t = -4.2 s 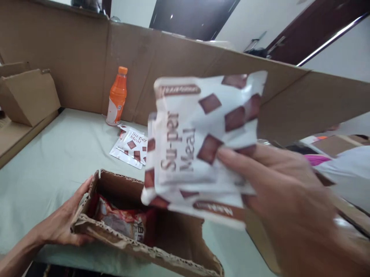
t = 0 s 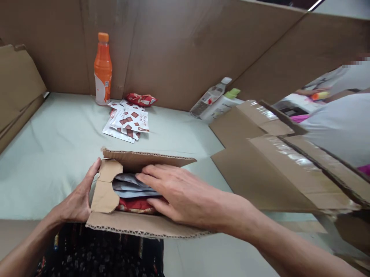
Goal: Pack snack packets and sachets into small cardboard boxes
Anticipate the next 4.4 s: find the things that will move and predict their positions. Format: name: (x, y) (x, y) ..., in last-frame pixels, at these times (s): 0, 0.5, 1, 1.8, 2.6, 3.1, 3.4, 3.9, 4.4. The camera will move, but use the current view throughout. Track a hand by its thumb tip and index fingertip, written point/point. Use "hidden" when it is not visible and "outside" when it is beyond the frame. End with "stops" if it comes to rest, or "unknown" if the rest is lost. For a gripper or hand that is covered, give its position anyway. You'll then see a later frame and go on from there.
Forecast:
small cardboard box: (142, 192) (145, 188) (129, 173) (121, 183) (35, 100) (42, 88) stops
small cardboard box: (275, 174) (275, 174) (275, 174) (275, 174) (275, 174) (275, 174) (275, 174) (275, 174) (251, 169)
bunch of white Super Meal sachets: (133, 185) (141, 166) (129, 113) stops
red walnut snack packet: (136, 205) (136, 205) (136, 205) (154, 82) (95, 113) (95, 113) (104, 109) stops
left hand: (107, 214)/(96, 159) (104, 209)/(93, 157) (97, 203)/(83, 156) (95, 213)/(79, 160) (46, 111)/(4, 100) (80, 123)/(73, 112) (97, 117)/(94, 112) (101, 129)/(94, 117) (92, 164)/(88, 148)
right hand: (148, 192)/(140, 187) (158, 161)/(154, 172) (152, 81)/(149, 86) (156, 78)/(160, 81) (160, 168)/(159, 167) (154, 177)/(149, 175) (154, 174)/(147, 173) (230, 161)/(229, 150) (260, 157)/(258, 161)

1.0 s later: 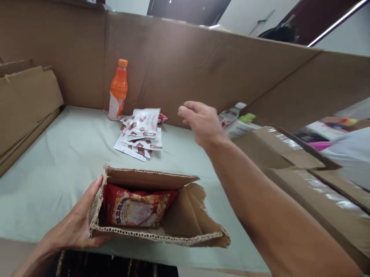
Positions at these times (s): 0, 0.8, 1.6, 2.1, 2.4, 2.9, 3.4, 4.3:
small cardboard box: (156, 208) (146, 218) (57, 113) (66, 102) stops
small cardboard box: (321, 208) (321, 208) (321, 208) (321, 208) (321, 208) (321, 208) (288, 211) (173, 229)
red walnut snack packet: (139, 208) (179, 108) (108, 127) (108, 127) (118, 123) (119, 127) stops
left hand: (110, 232)/(100, 176) (107, 245)/(95, 179) (64, 122)/(28, 109) (94, 135)/(88, 124) (111, 131)/(108, 125) (115, 144)/(108, 131) (103, 180)/(100, 162) (118, 248)/(117, 173)
right hand: (176, 106)/(170, 109) (187, 108)/(191, 110) (176, 194)/(173, 192) (167, 203)/(161, 199) (168, 199)/(160, 197) (261, 197)/(258, 184) (301, 199)/(297, 203) (183, 251)/(163, 212)

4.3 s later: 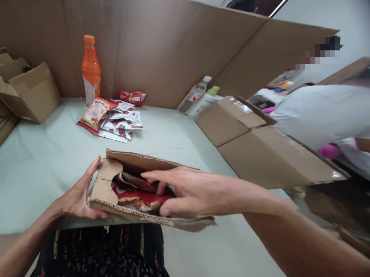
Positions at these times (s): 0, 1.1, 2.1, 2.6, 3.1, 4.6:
small cardboard box: (147, 192) (135, 190) hidden (14, 127) stops
small cardboard box: (277, 158) (277, 158) hidden hidden hidden (266, 157)
red walnut snack packet: (142, 200) (151, 102) (118, 145) stops
orange and white snack pouch: (136, 182) (139, 125) (135, 133) (135, 131) (135, 132) (138, 129)
left hand: (104, 219)/(95, 156) (100, 223)/(90, 168) unknown
right hand: (154, 205)/(140, 181) (154, 106)/(156, 111) (146, 142)/(148, 139) (144, 143)/(147, 139) (145, 142)/(147, 139) (270, 144)/(276, 150)

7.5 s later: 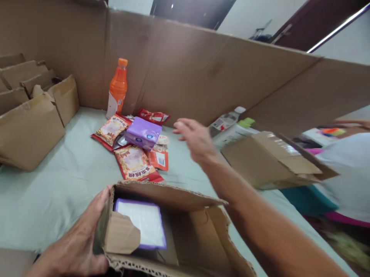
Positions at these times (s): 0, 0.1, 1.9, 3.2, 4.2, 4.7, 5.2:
small cardboard box: (171, 231) (171, 235) hidden (81, 104) stops
small cardboard box: (272, 160) (272, 160) (272, 160) (272, 160) (277, 155) (264, 173) (247, 194)
right hand: (174, 123)/(172, 125) (211, 146)/(202, 144) (111, 161)/(104, 154) (104, 166)/(107, 154) (296, 158)/(321, 160) unknown

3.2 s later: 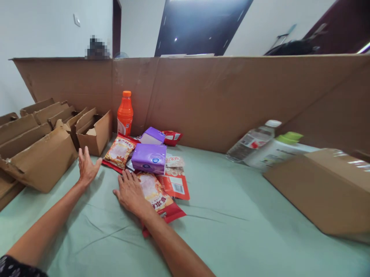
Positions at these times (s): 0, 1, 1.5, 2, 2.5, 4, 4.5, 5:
small cardboard box: (324, 191) (367, 192) (347, 219) (323, 253) outside outside outside outside
clear and red snack bag: hidden hidden hidden outside outside outside outside (217, 178)
left hand: (99, 156)/(92, 149) (106, 174)/(104, 166) (107, 176)/(105, 168) (112, 177)/(109, 167) outside/(160, 219) outside/(109, 243) outside/(116, 236) outside/(108, 239)
right hand: (114, 190)/(118, 177) outside unknown

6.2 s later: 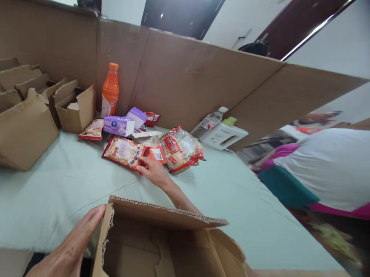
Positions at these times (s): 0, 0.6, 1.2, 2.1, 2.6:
small cardboard box: (165, 242) (140, 205) (137, 195) (133, 205) (136, 208)
left hand: outside/(94, 212) (89, 243)/(86, 179) (86, 225)/(76, 176) (82, 212)/(77, 168) (86, 217)/(82, 170)
right hand: (137, 166)/(133, 157) (204, 194)/(189, 175) (196, 205)/(184, 186) (214, 212)/(193, 185) (185, 149)/(193, 152)

